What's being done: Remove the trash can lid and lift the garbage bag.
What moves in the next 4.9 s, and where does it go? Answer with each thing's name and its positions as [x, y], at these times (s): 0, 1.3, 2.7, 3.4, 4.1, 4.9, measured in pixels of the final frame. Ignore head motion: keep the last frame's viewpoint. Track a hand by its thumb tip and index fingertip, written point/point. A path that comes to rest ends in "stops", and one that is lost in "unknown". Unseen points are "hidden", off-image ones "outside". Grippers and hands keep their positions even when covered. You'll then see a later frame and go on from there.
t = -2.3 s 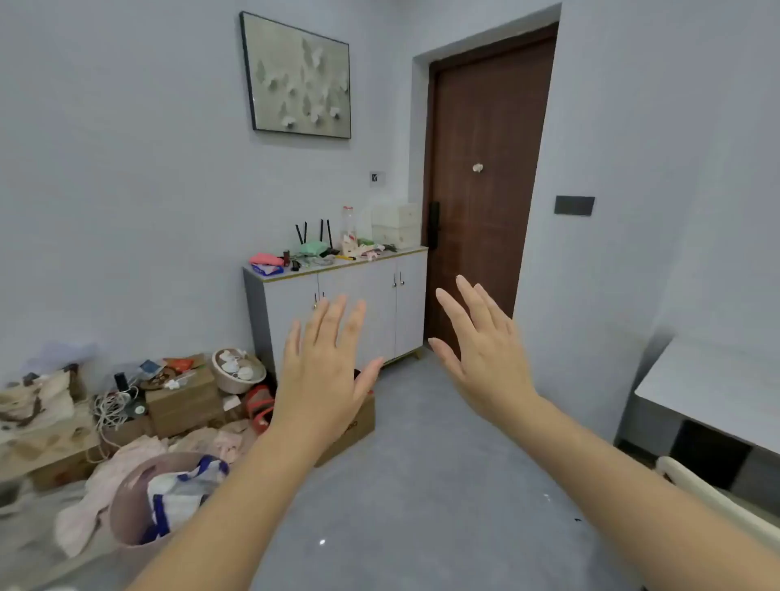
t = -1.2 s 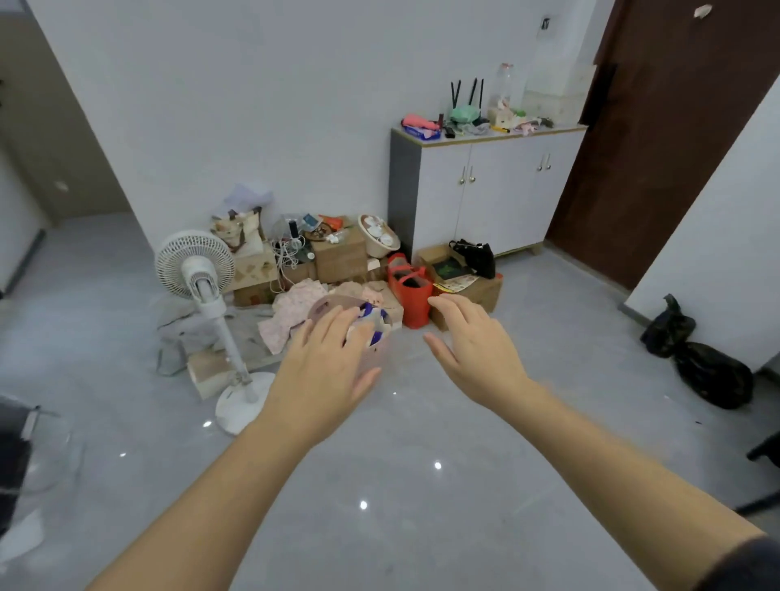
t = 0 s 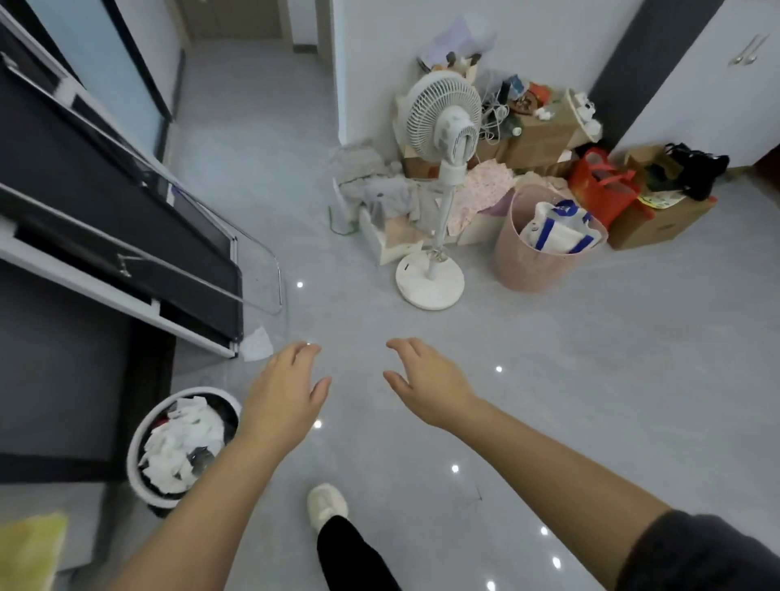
white ring-shaped trash can lid: [186, 447] [188, 452] [304, 384] [311, 406] stops
left hand: [326, 377]/[316, 347] [126, 463]/[128, 468] [263, 386]/[253, 376] [281, 418]/[275, 415] [260, 396]/[264, 386] [129, 501]/[135, 496]
right hand: [388, 369]/[390, 340] [236, 411]/[237, 415] [345, 376]/[348, 375] [340, 396]/[345, 394] [301, 406]/[306, 393] [246, 433]/[241, 447]

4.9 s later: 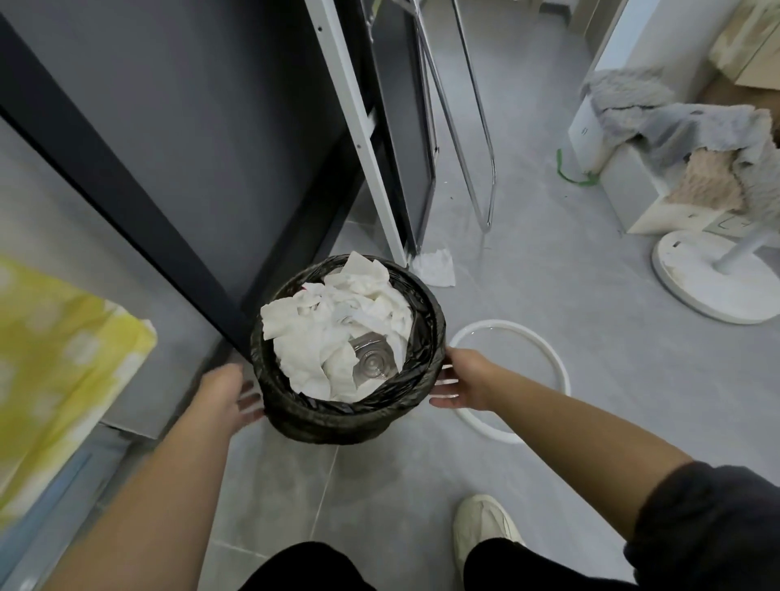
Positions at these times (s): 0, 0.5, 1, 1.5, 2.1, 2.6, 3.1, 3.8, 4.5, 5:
black garbage bag filled with tissues: [349, 349] [347, 345] [350, 345] [355, 346] [358, 344] [364, 357] [362, 349] [366, 349] [363, 343] [364, 339]
left hand: [242, 370]/[248, 370] [275, 398]/[287, 391] [307, 394]/[320, 399] [321, 388]/[333, 396] [311, 403]/[305, 403] [230, 376]/[247, 372] [212, 330]/[210, 331] [272, 297]/[269, 305] [237, 269]/[232, 283] [211, 272]/[222, 277]
right hand: [436, 352]/[423, 371] [424, 398]/[420, 401] [397, 423]/[386, 422] [389, 427]/[391, 412] [405, 392]/[406, 399] [451, 365]/[472, 359] [520, 310]/[504, 311] [435, 281]/[450, 281] [477, 258]/[459, 264] [513, 277]/[493, 260]

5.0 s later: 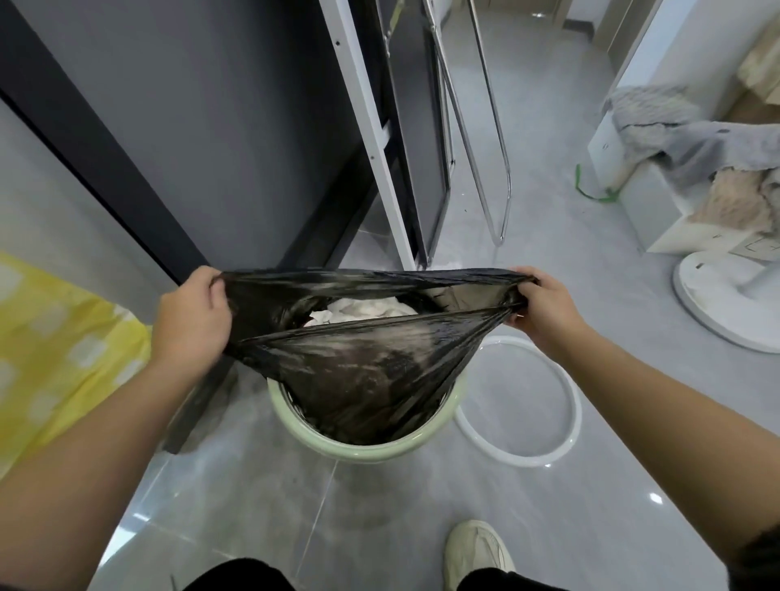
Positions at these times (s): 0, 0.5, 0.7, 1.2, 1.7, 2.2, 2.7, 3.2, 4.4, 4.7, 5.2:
black garbage bag filled with tissues: [366, 351] [369, 357] [369, 355] [381, 358] [387, 359] [381, 363] [371, 370] [373, 372] [392, 360] [390, 360] [372, 369]
left hand: [216, 278]/[227, 283] [227, 350]/[221, 346] [240, 333]/[233, 332] [383, 362]/[359, 295] [369, 356]/[359, 349] [350, 331]/[331, 344] [331, 340]/[319, 348] [337, 342]/[312, 351] [368, 299]/[374, 298] [387, 303]/[371, 313] [352, 294]/[364, 274]
right hand: [521, 295]/[501, 276] [492, 355]/[526, 332] [505, 316]/[524, 315] [455, 289]/[436, 279] [454, 273]/[435, 269] [412, 319]/[425, 322] [368, 339]/[368, 324] [355, 261]/[348, 287] [408, 247]/[392, 257] [404, 254]/[393, 267] [348, 324]/[340, 312]

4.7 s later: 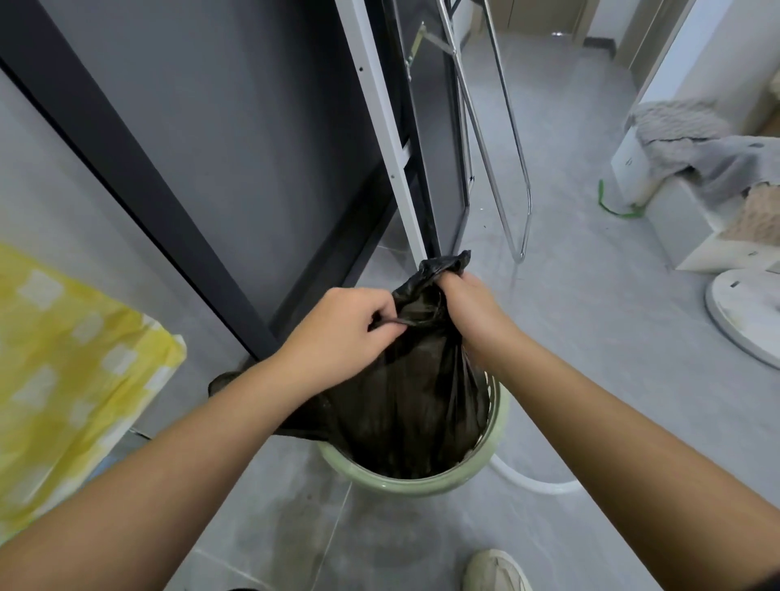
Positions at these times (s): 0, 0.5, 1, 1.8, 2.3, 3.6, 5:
black garbage bag filled with tissues: [408, 380] [390, 389] [386, 393] [383, 388] [387, 395] [407, 388] [569, 367]
left hand: [407, 322]/[390, 332] [372, 312]/[383, 293] [360, 318]/[350, 327] [347, 320]/[333, 332] [306, 356]/[293, 350] [334, 383]/[333, 394] [366, 347]/[343, 320]
right hand: [424, 273]/[413, 286] [367, 343]/[359, 330] [368, 322]/[353, 322] [363, 315]/[350, 319] [352, 345]/[353, 351] [348, 325]/[349, 350] [580, 205]/[591, 242]

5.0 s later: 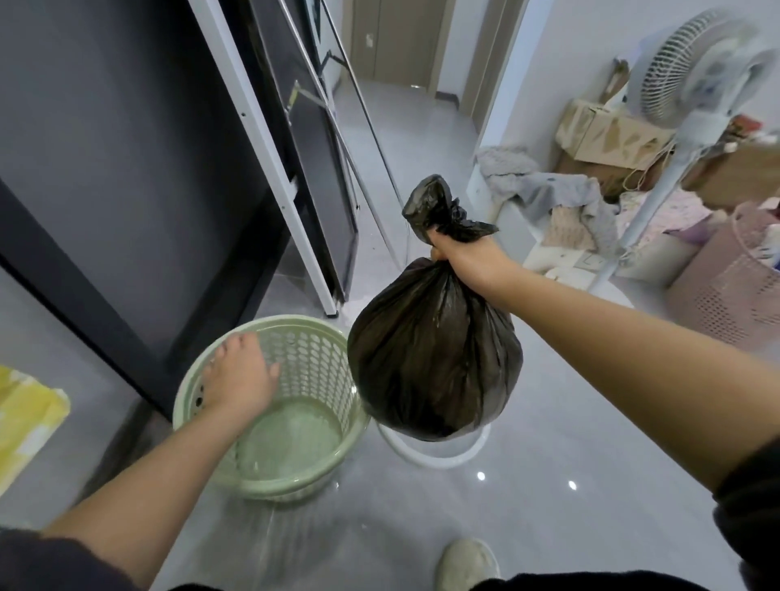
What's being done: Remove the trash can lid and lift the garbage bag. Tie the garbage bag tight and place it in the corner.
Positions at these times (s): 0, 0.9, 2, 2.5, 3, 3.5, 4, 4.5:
white ring-shaped trash can lid: [434, 439] [434, 439] [437, 392] [432, 302] [319, 331] [281, 389] [274, 399] [268, 398]
black garbage bag filled with tissues: [435, 341] [518, 400] [512, 414] [515, 399] [468, 405] [439, 434] [420, 439] [437, 436]
left hand: [276, 363]/[250, 342] [400, 410]/[386, 406] [403, 403]/[385, 395] [396, 298]/[393, 289] [253, 357]/[245, 352] [189, 424]/[186, 424] [182, 434]/[182, 440] [425, 420]/[400, 364]
right hand: [425, 225]/[436, 250] [518, 343]/[519, 360] [501, 373]/[505, 386] [526, 335]/[528, 345] [479, 331]/[477, 342] [442, 352]/[441, 364] [394, 368]/[398, 385] [429, 348]/[435, 367]

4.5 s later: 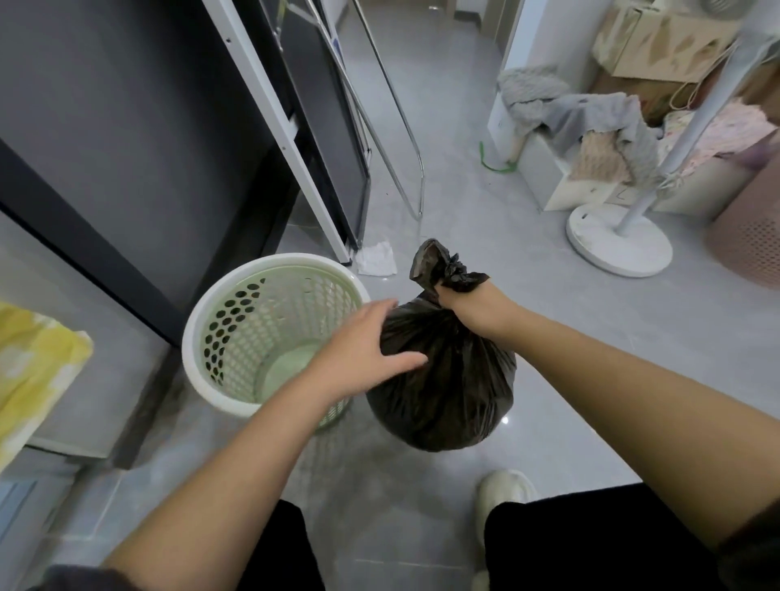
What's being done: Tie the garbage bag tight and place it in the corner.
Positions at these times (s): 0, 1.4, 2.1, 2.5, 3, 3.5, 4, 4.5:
black garbage bag filled with tissues: [441, 369] [453, 383] [456, 378] [458, 382] [456, 378] [455, 383] [455, 380] [448, 384]
left hand: [426, 353]/[403, 300] [443, 352]/[425, 326] [426, 328]/[429, 329] [434, 348]/[436, 336] [429, 316]/[437, 311] [440, 349]/[435, 357] [443, 345]/[442, 351] [429, 341]/[425, 342]
right hand: [432, 282]/[439, 301] [441, 339]/[454, 344] [443, 348]/[450, 357] [443, 352]/[453, 361] [438, 351]/[437, 355] [441, 355]/[441, 360] [437, 354]/[433, 346] [423, 359]/[424, 357]

